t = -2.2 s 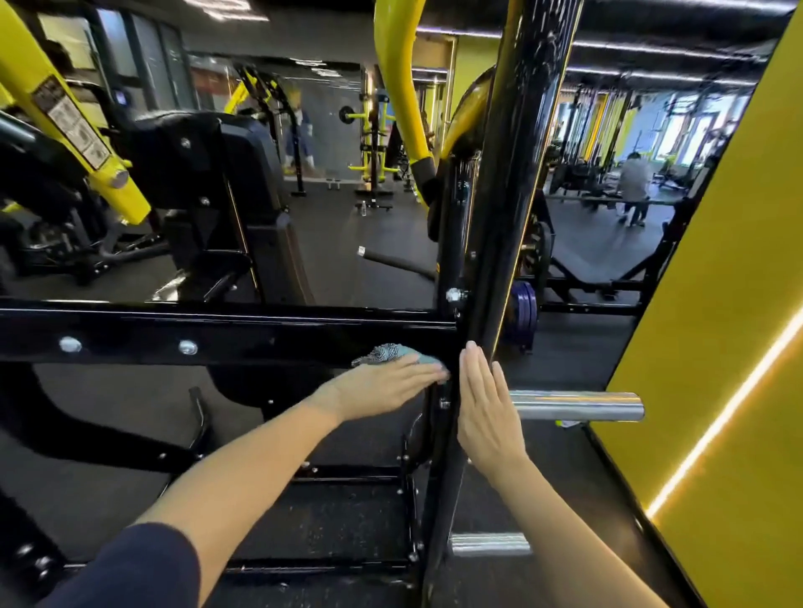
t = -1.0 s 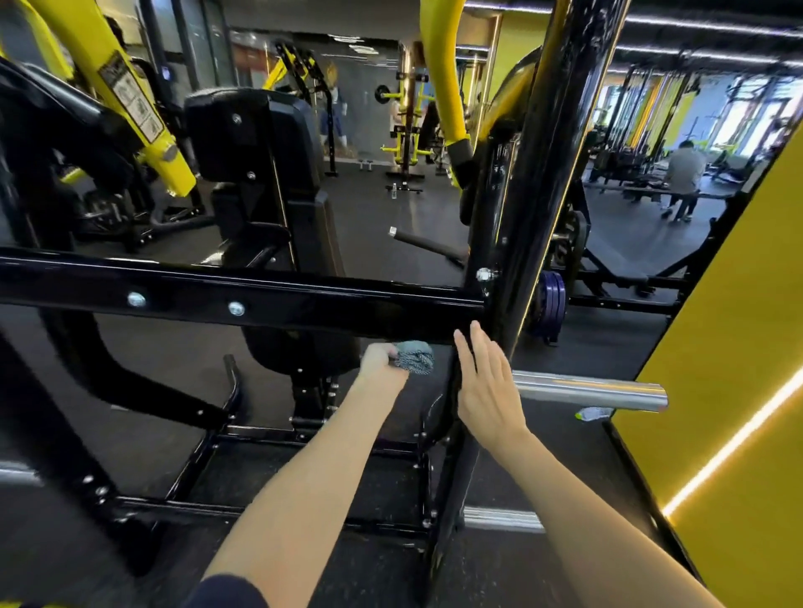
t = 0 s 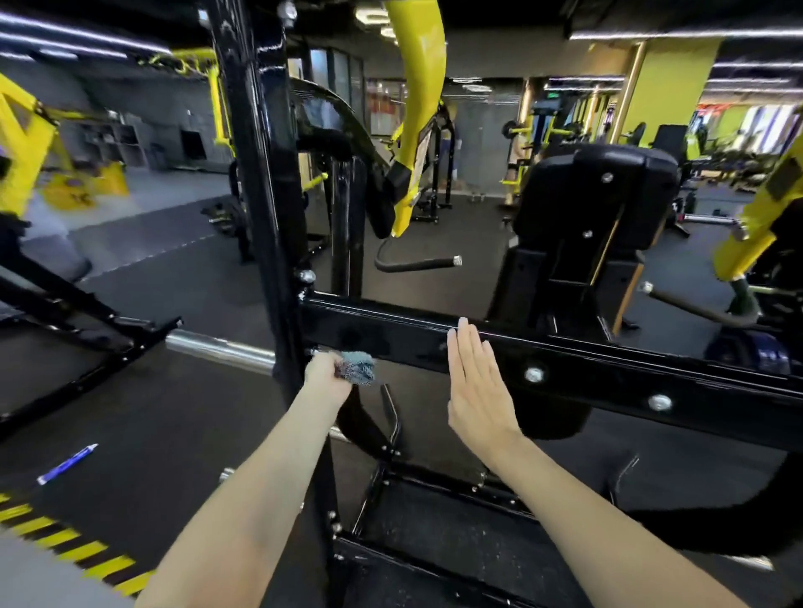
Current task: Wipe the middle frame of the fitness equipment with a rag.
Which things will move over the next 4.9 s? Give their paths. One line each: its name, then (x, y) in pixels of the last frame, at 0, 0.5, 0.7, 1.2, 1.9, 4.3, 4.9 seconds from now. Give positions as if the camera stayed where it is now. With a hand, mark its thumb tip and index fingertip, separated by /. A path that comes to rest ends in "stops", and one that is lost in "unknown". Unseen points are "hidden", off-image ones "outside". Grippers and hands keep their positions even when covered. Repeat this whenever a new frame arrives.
blue-green cleaning rag: (355, 367) (380, 374) (320, 329) (334, 265) (571, 342) outside (346, 563)
left hand: (337, 369)/(342, 356) (362, 374)/(373, 359) (318, 347)/(326, 322) (315, 283)/(324, 263) (579, 353)/(600, 333) (365, 601)/(358, 600) (341, 573)/(341, 574)
right hand: (466, 395)/(459, 330) (477, 396)/(467, 337) (469, 393)/(467, 336) (449, 359)/(458, 318) (638, 378)/(665, 341) outside (392, 580)/(397, 541)

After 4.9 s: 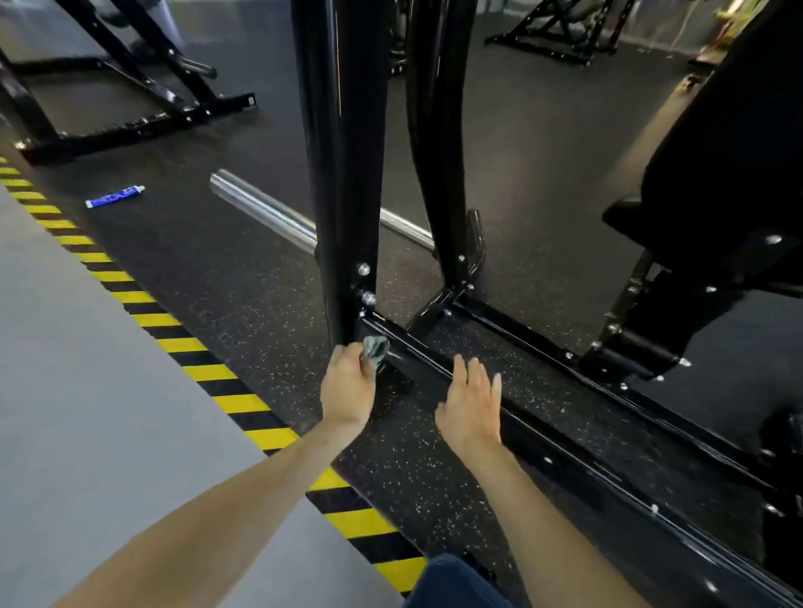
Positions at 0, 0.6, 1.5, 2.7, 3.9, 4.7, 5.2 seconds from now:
blue-green cleaning rag: (374, 351) (392, 357) (386, 358) (374, 354) (377, 345) (427, 377) (392, 348)
left hand: (362, 360)/(362, 363) (392, 368)/(392, 357) (387, 365)/(390, 363) (366, 365)/(369, 346) (374, 359)/(371, 344) (420, 393)/(428, 378) (392, 366)/(394, 352)
right hand: (442, 400)/(464, 350) (436, 385)/(462, 352) (434, 383)/(460, 352) (434, 384)/(459, 354) (434, 385)/(458, 355) (439, 389)/(458, 357) (446, 396)/(459, 355)

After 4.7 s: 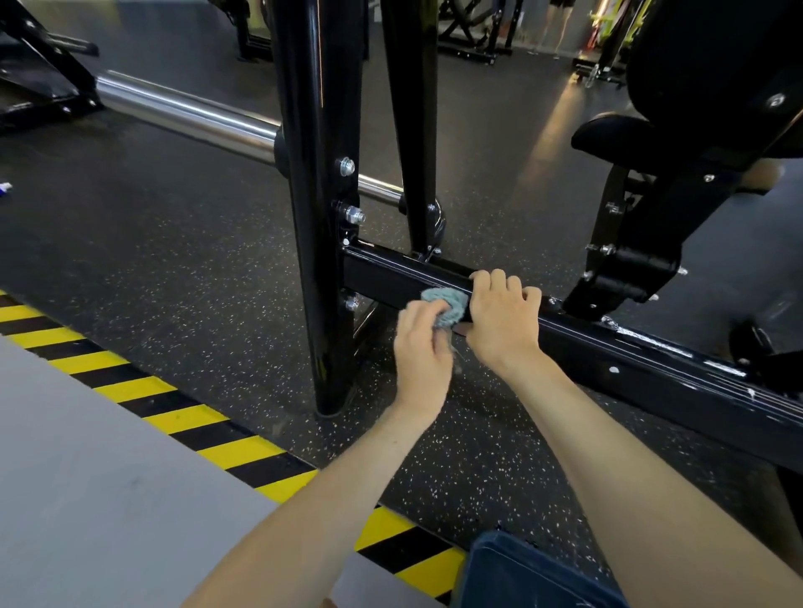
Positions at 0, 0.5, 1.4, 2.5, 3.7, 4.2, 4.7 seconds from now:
blue-green cleaning rag: (444, 305) (392, 276) (475, 319) (586, 468) (576, 518) (565, 320) (506, 297)
left hand: (437, 327)/(446, 305) (395, 300)/(396, 280) (475, 342)/(478, 322) (581, 451)/(588, 426) (595, 494)/(592, 507) (553, 345)/(552, 326) (499, 310)/(504, 278)
right hand: (458, 320)/(475, 277) (467, 328)/(475, 275) (570, 396)/(622, 303) (595, 493)/(581, 483) (594, 508)/(591, 489) (669, 421)/(710, 360) (658, 387)/(673, 364)

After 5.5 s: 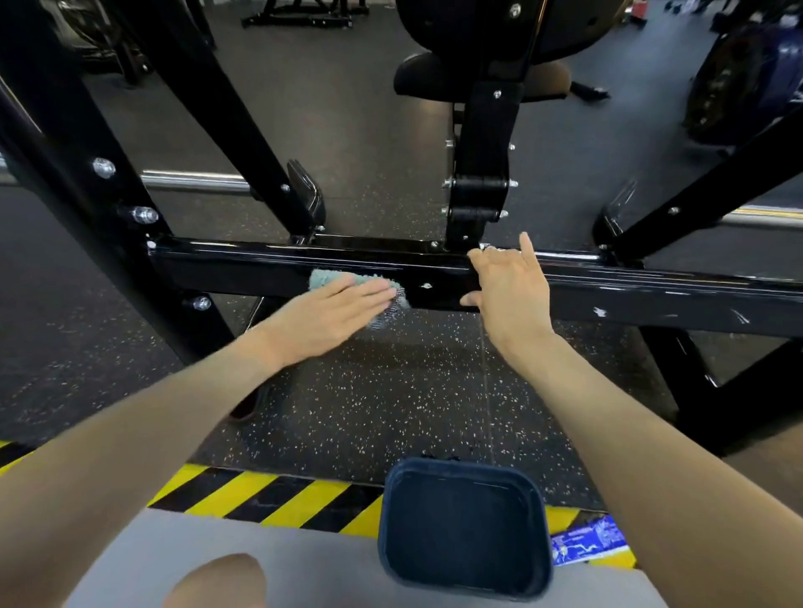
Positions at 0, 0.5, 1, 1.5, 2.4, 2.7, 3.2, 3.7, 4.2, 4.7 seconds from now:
blue-green cleaning rag: (361, 293) (411, 294) (410, 277) (368, 294) (407, 292) (388, 292) (462, 270) (533, 279) (497, 271) (486, 280)
left hand: (342, 304)/(388, 288) (407, 323)/(441, 295) (398, 307)/(437, 283) (353, 315)/(399, 292) (391, 320)/(439, 297) (363, 325)/(414, 282) (469, 291)/(493, 251) (530, 314)/(561, 257) (467, 310)/(510, 259) (487, 310)/(513, 252)
right hand: (462, 290)/(476, 253) (462, 291)/(474, 259) (468, 288)/(474, 257) (462, 291)/(476, 256) (468, 292)/(474, 252) (480, 307)/(508, 224) (572, 291)/(585, 267) (569, 290)/(583, 255) stops

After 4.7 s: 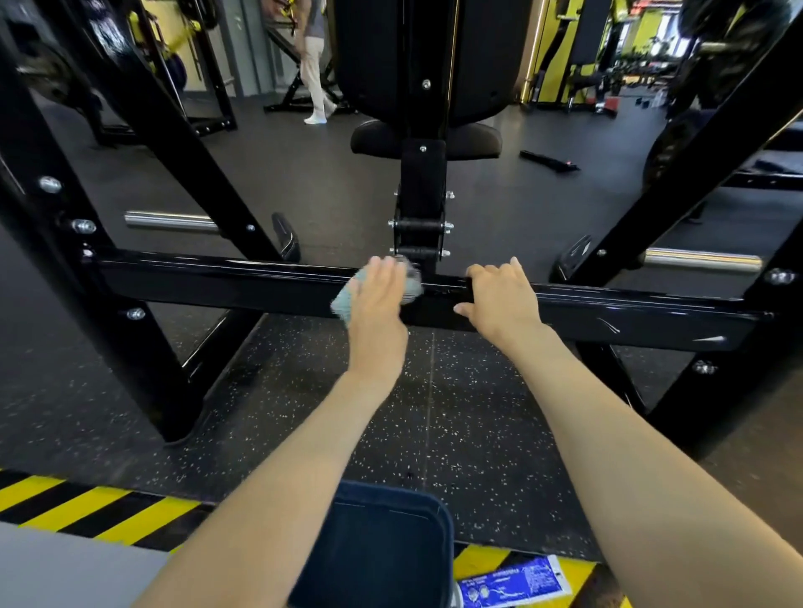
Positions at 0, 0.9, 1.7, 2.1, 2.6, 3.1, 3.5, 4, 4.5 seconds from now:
blue-green cleaning rag: (376, 288) (414, 301) (479, 292) (384, 331) (422, 300) (424, 296) (509, 310) (475, 316) (413, 304)
left hand: (380, 317)/(398, 263) (393, 320)/(441, 297) (492, 298)/(503, 281) (365, 307)/(378, 319) (418, 307)/(418, 289) (425, 312)/(424, 295) (488, 338)/(504, 315) (458, 322)/(457, 327) (413, 314)/(406, 325)
right hand: (453, 301)/(471, 272) (497, 352)/(519, 281) (506, 326)/(537, 287) (503, 369)/(525, 306) (510, 369)/(526, 308) (519, 355)/(516, 342) (529, 317)/(500, 317) (525, 312)/(507, 319) (524, 314)/(509, 323)

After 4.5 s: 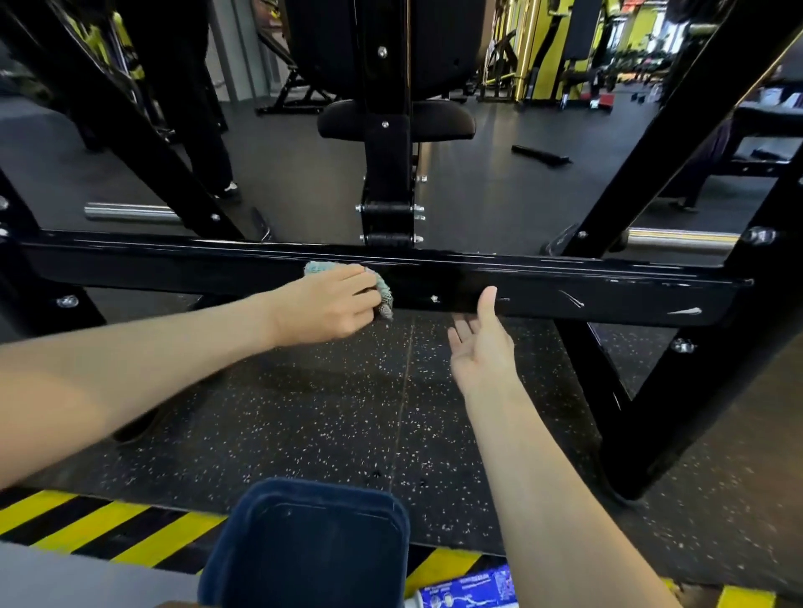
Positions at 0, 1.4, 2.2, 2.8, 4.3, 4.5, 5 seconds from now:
blue-green cleaning rag: (354, 280) (449, 288) (452, 258) (606, 292) (462, 308) (463, 301) (558, 300)
left hand: (353, 290)/(348, 303) (453, 309)/(448, 318) (436, 299)/(449, 253) (560, 325)/(622, 297) (431, 330)/(466, 314) (424, 322)/(470, 308) (514, 333)/(566, 306)
right hand: (479, 289)/(470, 303) (526, 285)/(497, 304) (565, 291)/(532, 300) (627, 323)/(582, 308) (594, 310)/(553, 317) (595, 310)/(561, 321) (623, 330)/(576, 332)

